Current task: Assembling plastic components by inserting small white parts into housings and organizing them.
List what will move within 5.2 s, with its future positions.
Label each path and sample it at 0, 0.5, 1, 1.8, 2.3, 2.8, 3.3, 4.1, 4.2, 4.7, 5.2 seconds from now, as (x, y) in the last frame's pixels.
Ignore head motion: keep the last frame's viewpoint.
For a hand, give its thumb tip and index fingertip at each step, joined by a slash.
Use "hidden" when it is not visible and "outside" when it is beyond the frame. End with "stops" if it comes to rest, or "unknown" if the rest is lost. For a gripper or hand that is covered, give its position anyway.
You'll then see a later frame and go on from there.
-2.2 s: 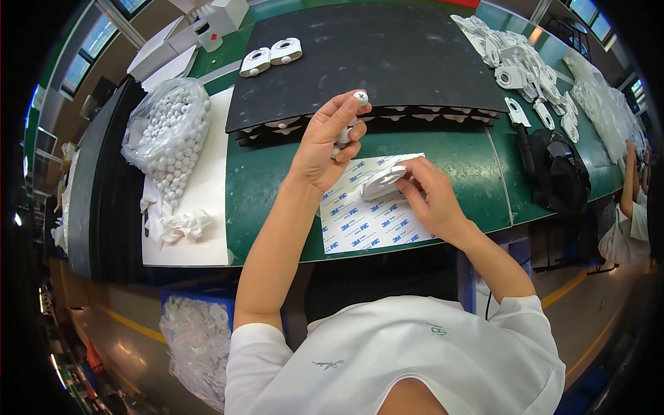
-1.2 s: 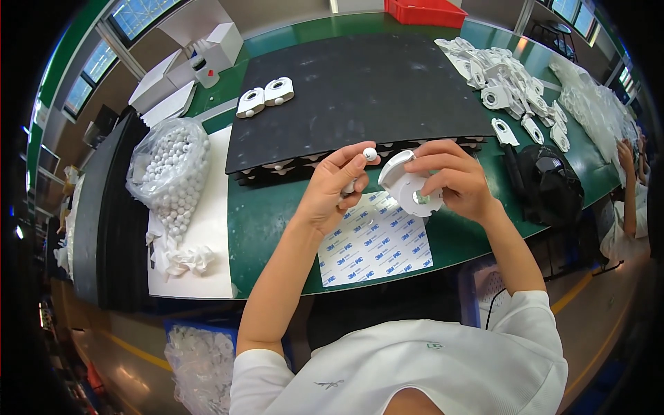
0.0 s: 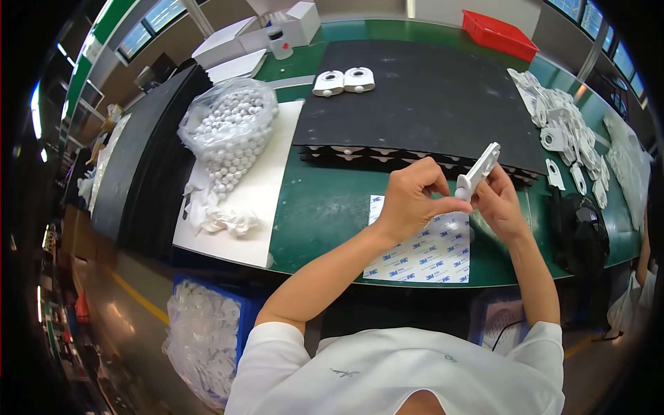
white plastic housing: (478, 171) (400, 75) (386, 81) stops
white plastic housing: (553, 139) (553, 139) (553, 139) (555, 145) (435, 213) (438, 214) (471, 201) (470, 197) (481, 187) (480, 170) (478, 173)
small white ball: (462, 194) (405, 91) (387, 90) stops
small white ball: hidden hidden hidden (424, 160) (418, 145) (425, 150) (430, 154) (436, 165) (437, 168) (443, 179) (442, 180)
handful of small white balls: (417, 189) (419, 187) (406, 195) (408, 188) (400, 180) (401, 183) (407, 186) (409, 188) (410, 181) stops
left hand: (463, 208)/(441, 196) (446, 178)/(442, 171) (432, 173)/(439, 166) (424, 152)/(432, 152) (414, 145)/(421, 145) (422, 152)/(426, 144) (425, 155)/(432, 151) (434, 168)/(437, 157) (436, 172)/(438, 159) (447, 186)/(445, 167) (444, 190)/(442, 173)
right hand: (475, 181)/(470, 163) (406, 68)/(409, 65) (454, 78)/(454, 75) (561, 166)/(562, 157) (445, 220)/(443, 211) (448, 220)/(447, 211) (468, 205)/(463, 193) (476, 200)/(482, 200) (476, 191)/(482, 185) (479, 176)/(472, 164) (476, 179)/(470, 166)

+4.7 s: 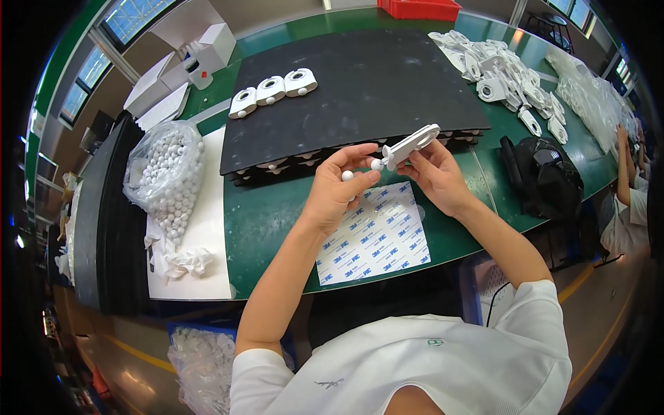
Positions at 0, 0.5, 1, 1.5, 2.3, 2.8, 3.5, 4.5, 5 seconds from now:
white plastic housing: (410, 146) (408, 151) (397, 152) (380, 80) (330, 76) stops
white plastic housing: hidden hidden hidden hidden hidden (509, 119) (510, 117) (374, 203) (376, 206)
small white ball: (377, 165) (376, 167) (381, 176) (368, 90) (333, 85) stops
small white ball: hidden hidden hidden hidden hidden (356, 165) (323, 171) (340, 155) (344, 158)
handful of small white balls: (348, 177) (344, 177) (346, 179) (338, 187) (344, 184) (344, 187) (347, 182) (336, 180) (336, 185)
left hand: (379, 172)/(375, 153) (379, 177)/(373, 160) (388, 186)/(367, 177) (351, 166)/(353, 157) (352, 155)/(356, 154) (358, 162)/(359, 146) (344, 138)/(363, 151) (348, 146)/(355, 144) (352, 153)/(355, 142)
right hand: (415, 151)/(405, 141) (411, 156)/(403, 144) (406, 163)/(395, 150) (397, 85)/(385, 86) (420, 49)/(416, 43) (510, 101)/(501, 94) (520, 130)/(515, 111) (392, 206)/(388, 197) (394, 206)/(389, 198)

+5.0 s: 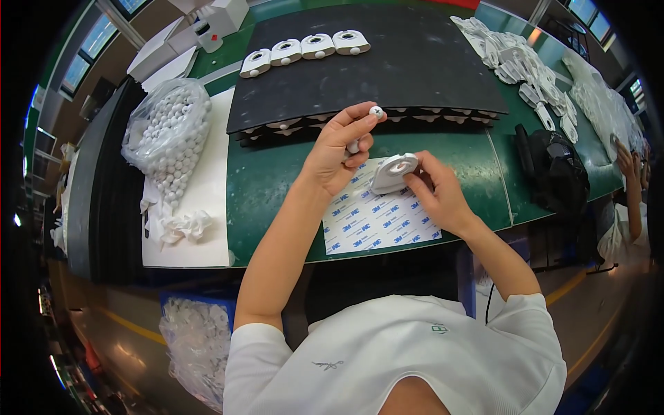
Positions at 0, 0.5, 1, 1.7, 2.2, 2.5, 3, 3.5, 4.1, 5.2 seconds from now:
white plastic housing: (393, 173) (431, 152) (431, 161) (445, 132) (429, 130) (434, 117) (392, 35) (384, 41) stops
white plastic housing: hidden hidden hidden hidden hidden hidden hidden hidden (523, 94) (443, 161)
small white ball: (376, 112) (384, 112) (392, 119) (408, 138) (414, 150) (417, 143) (397, 46) (389, 50) stops
small white ball: hidden hidden hidden hidden hidden hidden hidden hidden (376, 131) (374, 112)
handful of small white balls: (352, 148) (356, 149) (361, 155) (367, 147) (368, 148) (365, 151) (359, 156) (358, 156) (357, 153) (354, 147)
left hand: (372, 117)/(375, 107) (377, 118)/(381, 114) (386, 129)/(390, 116) (404, 148)/(399, 138) (414, 163)/(395, 154) (416, 163)/(388, 153) (377, 138)/(382, 118) (376, 131)/(380, 117) (373, 120)/(383, 121) (368, 112)/(377, 113)
right hand: (409, 177)/(404, 169) (428, 161)/(420, 149) (441, 165)/(446, 162) (441, 139)/(438, 127) (435, 145)/(427, 129) (436, 133)/(426, 110) (396, 32)/(396, 32) (495, 51)/(504, 38) (526, 87)/(525, 81) (462, 167)/(457, 156)

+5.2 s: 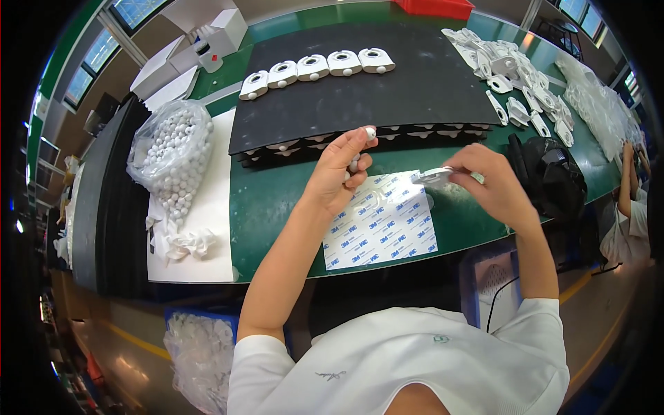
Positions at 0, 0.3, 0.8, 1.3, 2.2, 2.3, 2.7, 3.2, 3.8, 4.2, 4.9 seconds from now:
white plastic housing: (438, 176) (390, 188) (393, 187) (414, 178) (421, 166) (433, 148) (433, 140) (424, 141) (408, 57) stops
white plastic housing: (497, 108) (497, 108) (497, 108) (497, 108) (497, 108) (497, 108) (497, 108) (497, 108) (497, 108) (497, 107) (492, 153)
small white ball: (369, 132) (375, 134) (372, 132) (378, 135) (387, 139) (391, 141) (399, 152) (389, 159) (416, 66) stops
small white ball: hidden hidden hidden hidden hidden hidden hidden hidden (348, 146) (353, 138) (357, 127)
handful of small white balls: (352, 166) (352, 168) (352, 169) (354, 170) (361, 174) (363, 175) (363, 168) (363, 159) (338, 168) (339, 166) (340, 163)
left hand: (363, 132)/(373, 132) (370, 135)/(374, 126) (365, 132)/(371, 130) (372, 139)/(374, 127) (383, 146)/(386, 133) (387, 148)/(390, 139) (395, 155)/(396, 153) (386, 165)/(374, 167) (349, 144)/(354, 128) (347, 127)/(357, 127) (348, 124)/(362, 114)
right hand: (457, 181)/(451, 171) (405, 194)/(401, 186) (406, 193)/(401, 183) (411, 187)/(407, 175) (428, 170)/(435, 164) (429, 157)/(434, 143) (428, 147)/(427, 140) (427, 141)/(427, 126) (424, 51)/(422, 50) (493, 108)/(499, 102) (498, 143)/(481, 134)

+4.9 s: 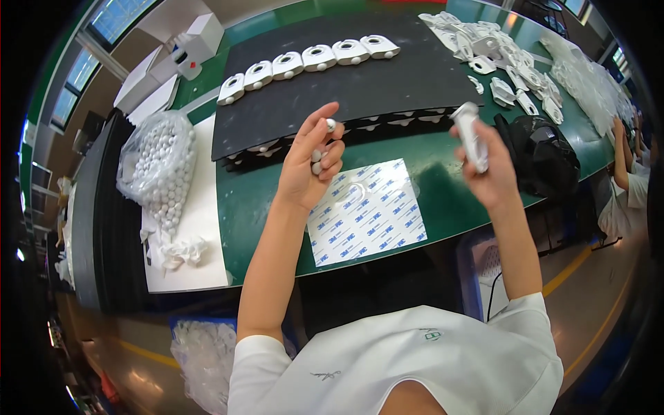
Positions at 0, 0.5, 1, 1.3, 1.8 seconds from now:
white plastic housing: (470, 137) (387, 174) (368, 184) (370, 184) (400, 158)
small white ball: (330, 124) (332, 121) (335, 121) (336, 121) (349, 130)
left hand: (320, 122)/(334, 111) (321, 121)/(335, 123) (326, 124)/(338, 113) (329, 126)/(337, 113) (342, 133)/(348, 124)
right hand: (477, 126)/(459, 118) (399, 183)/(396, 174) (383, 190)/(378, 181) (387, 188)/(383, 178) (408, 163)/(396, 149)

